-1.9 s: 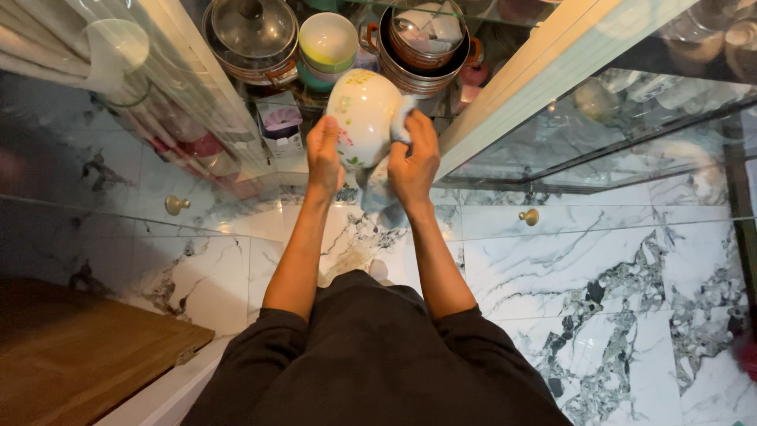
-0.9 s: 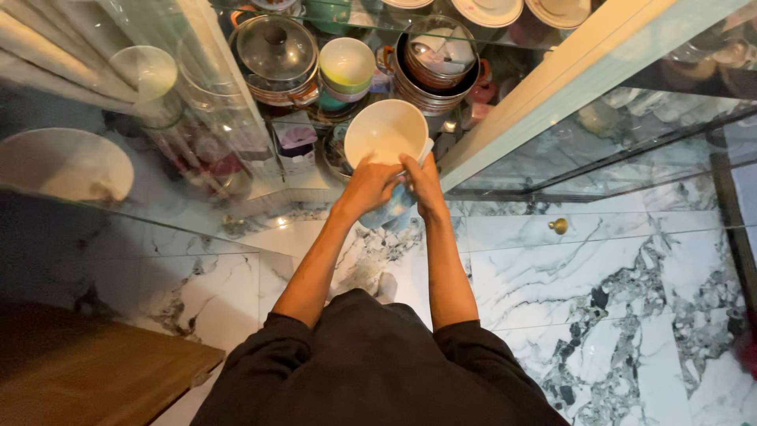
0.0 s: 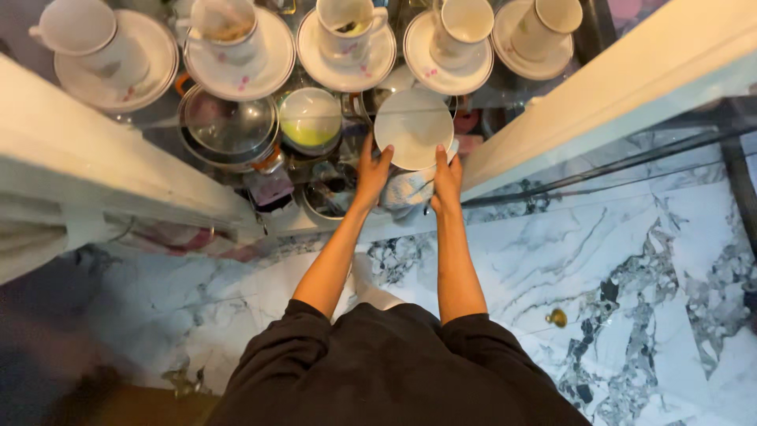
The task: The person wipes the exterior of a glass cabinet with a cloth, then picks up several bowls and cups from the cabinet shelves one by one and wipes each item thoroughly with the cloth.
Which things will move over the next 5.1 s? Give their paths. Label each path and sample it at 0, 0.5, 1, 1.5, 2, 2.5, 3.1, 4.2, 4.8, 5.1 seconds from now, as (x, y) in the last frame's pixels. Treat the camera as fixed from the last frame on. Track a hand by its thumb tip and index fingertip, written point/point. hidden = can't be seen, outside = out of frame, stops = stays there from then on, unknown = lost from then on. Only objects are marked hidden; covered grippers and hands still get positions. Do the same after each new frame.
white floral bowl: (414, 128) (428, 87) (430, 78) (426, 72) stops
blue and white cloth: (410, 189) (425, 126) (430, 111) (430, 107) (422, 118) (369, 138) (332, 142) (331, 134) (332, 167) (344, 226)
green and white bowl: (310, 118) (310, 118) (310, 118) (310, 118) (310, 118) (310, 118) (319, 97) (324, 90) (327, 120) (329, 169)
left hand: (392, 147)/(378, 126) (413, 71)/(398, 55) (417, 63)/(414, 57) (422, 55)/(412, 44) (408, 72)/(402, 65) (330, 108)/(325, 100) (290, 110)/(288, 106) (285, 99)/(281, 97) (279, 123)/(285, 115) (293, 190)/(281, 163)
right hand: (440, 147)/(437, 139) (456, 91)/(456, 85) (464, 78)/(467, 72) (461, 68)/(462, 62) (443, 89)/(442, 78) (378, 107)/(372, 104) (329, 98)/(324, 97) (331, 91)/(326, 90) (333, 128)/(326, 121) (340, 189)/(330, 179)

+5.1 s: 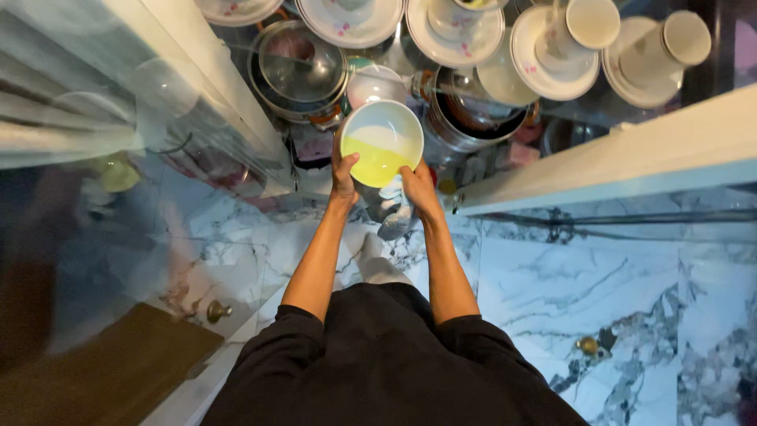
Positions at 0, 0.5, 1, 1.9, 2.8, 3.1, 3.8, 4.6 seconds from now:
blue and white cloth: (393, 208) (388, 264) (391, 289) (425, 293) (391, 288) (380, 313) (397, 279) (405, 324)
green and white bowl: (382, 143) (374, 198) (402, 188) (408, 185) (391, 181) (387, 177) (397, 183) (400, 185)
left hand: (356, 157)/(351, 124) (350, 240)/(349, 199) (370, 245)/(372, 205) (398, 259)/(392, 216) (365, 252)/(367, 207) (362, 245)/(361, 202) (374, 252)/(358, 201) (381, 258)/(363, 211)
right hand: (401, 169)/(393, 155) (402, 215)/(402, 202) (384, 270)/(372, 248) (426, 266)/(422, 241) (394, 261)/(390, 232) (369, 305)/(365, 271) (398, 292)/(387, 277) (404, 297)/(393, 284)

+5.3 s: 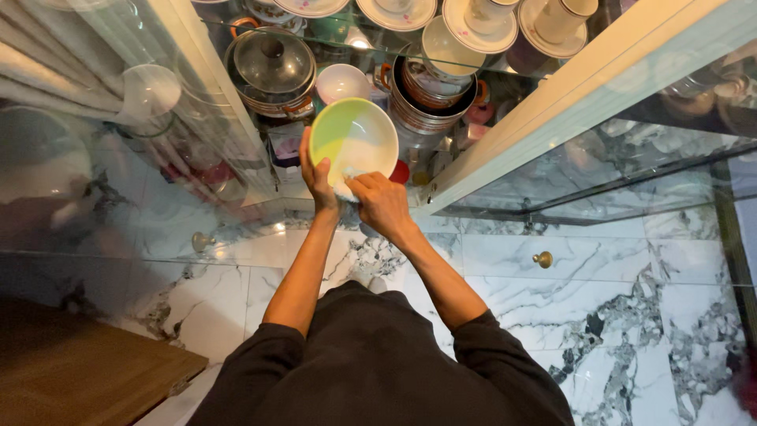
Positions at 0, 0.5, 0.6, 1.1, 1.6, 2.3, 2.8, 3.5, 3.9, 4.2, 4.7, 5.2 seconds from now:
blue and white cloth: (352, 180) (362, 222) (365, 217) (354, 209) (355, 199) (369, 206) (375, 210) (347, 206) (376, 221) (387, 222) (391, 172) (364, 172)
green and white bowl: (354, 144) (355, 143) (358, 139) (359, 148) (362, 142) (368, 159) (387, 163) (367, 160) (375, 162) (379, 160) (357, 146) (348, 141)
left hand: (325, 158)/(307, 126) (322, 135)/(321, 115) (325, 140)/(317, 119) (332, 145)/(332, 120) (334, 152)/(319, 123) (340, 163)/(342, 125) (362, 174)/(363, 142) (355, 155)/(343, 131) (333, 139)/(362, 141) (326, 146)/(358, 140) (331, 134)/(348, 137) (337, 144)/(350, 145)
right hand: (361, 196)/(348, 182) (372, 197)/(353, 177) (369, 194)/(353, 176) (365, 202)/(354, 180) (374, 199)/(356, 178) (382, 193)/(372, 176) (379, 183)/(369, 165) (347, 212)/(352, 198) (384, 198)/(380, 185) (402, 190)/(399, 178) (398, 180)/(402, 166) (368, 182)/(376, 156)

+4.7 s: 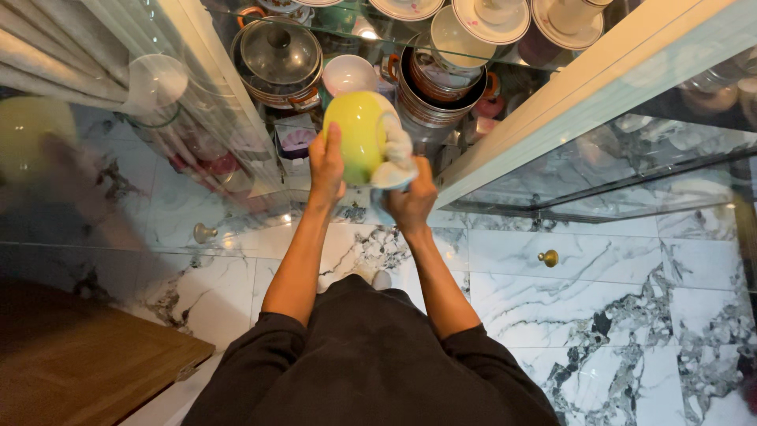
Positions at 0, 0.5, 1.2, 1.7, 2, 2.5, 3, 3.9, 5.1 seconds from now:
blue and white cloth: (394, 163) (366, 163) (395, 180) (365, 152) (360, 156) (388, 185) (405, 145) (414, 188) (386, 132)
green and white bowl: (360, 136) (350, 131) (369, 151) (347, 125) (351, 122) (372, 141) (374, 131) (406, 119) (397, 76)
left hand: (333, 123)/(350, 127) (339, 133)/(352, 135) (351, 146)/(367, 154) (332, 132)/(354, 132) (352, 141)/(362, 135) (356, 138)/(370, 140) (358, 122)/(370, 123) (430, 118)/(427, 117) (354, 73)/(339, 79)
right hand: (401, 171)/(405, 157) (370, 173)/(378, 147) (415, 130)/(403, 133) (356, 175)/(379, 142) (362, 155)/(359, 131) (415, 130)/(407, 118) (399, 156)/(400, 124) (420, 149)/(433, 137) (404, 106)/(397, 110)

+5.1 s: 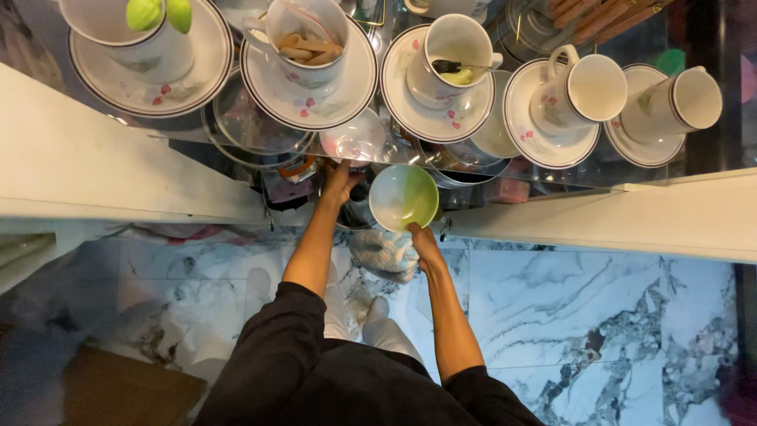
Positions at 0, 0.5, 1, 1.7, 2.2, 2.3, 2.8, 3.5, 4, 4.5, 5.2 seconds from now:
blue and white cloth: (386, 254) (387, 251) (379, 257) (356, 219) (349, 194) (349, 194) (346, 192) (353, 230) (400, 339) outside outside
green and white bowl: (403, 198) (408, 197) (397, 201) (366, 160) (360, 130) (359, 128) (356, 129) (342, 132) stops
pink and white bowl: (352, 137) (357, 135) (340, 145) (301, 133) (290, 118) (290, 118) (287, 119) (300, 155) (374, 234) (377, 256) (380, 282)
left hand: (349, 157)/(331, 156) (351, 162)/(348, 148) (330, 183)/(323, 162) (291, 175)/(274, 148) (279, 151)/(261, 126) (279, 150)/(264, 125) (276, 150)/(260, 125) (292, 209)/(276, 184) (351, 339)/(320, 289) (353, 365)/(337, 313) (329, 414)/(326, 353)
right hand: (408, 225)/(400, 223) (411, 226)/(401, 226) (400, 230)/(392, 233) (369, 183)/(362, 191) (363, 154)/(358, 164) (361, 152)/(357, 163) (358, 151)/(353, 162) (372, 184)/(369, 184) (400, 301)/(393, 292) outside (335, 408)/(331, 397)

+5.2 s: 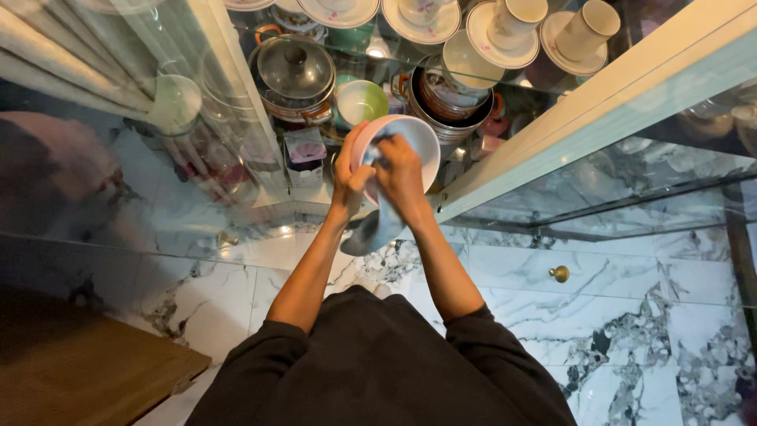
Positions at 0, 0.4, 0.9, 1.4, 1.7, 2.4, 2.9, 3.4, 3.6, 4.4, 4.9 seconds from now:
blue and white cloth: (378, 213) (368, 211) (366, 208) (355, 188) (361, 195) (371, 214) (364, 205) (361, 215) (367, 217) (378, 221) (416, 191)
pink and white bowl: (399, 156) (374, 149) (382, 158) (372, 151) (374, 163) (383, 157) (384, 157) (381, 151) (382, 142) (408, 150) (441, 171)
left hand: (368, 171)/(365, 126) (346, 167)/(340, 122) (355, 169)/(350, 128) (346, 157)/(342, 122) (350, 163)/(349, 130) (362, 160)/(355, 127) (363, 162)/(354, 126) (364, 144)/(336, 105) (376, 165)/(340, 119) (385, 160)/(374, 120) (415, 157)/(421, 134)
right hand: (372, 167)/(370, 149) (362, 189)/(351, 171) (367, 184)/(361, 167) (351, 220)/(352, 178) (374, 213)/(363, 190) (376, 208)/(377, 192) (359, 208)/(360, 179) (365, 211)/(357, 180) (369, 198)/(366, 176) (380, 206)/(384, 186) (408, 212)/(408, 192)

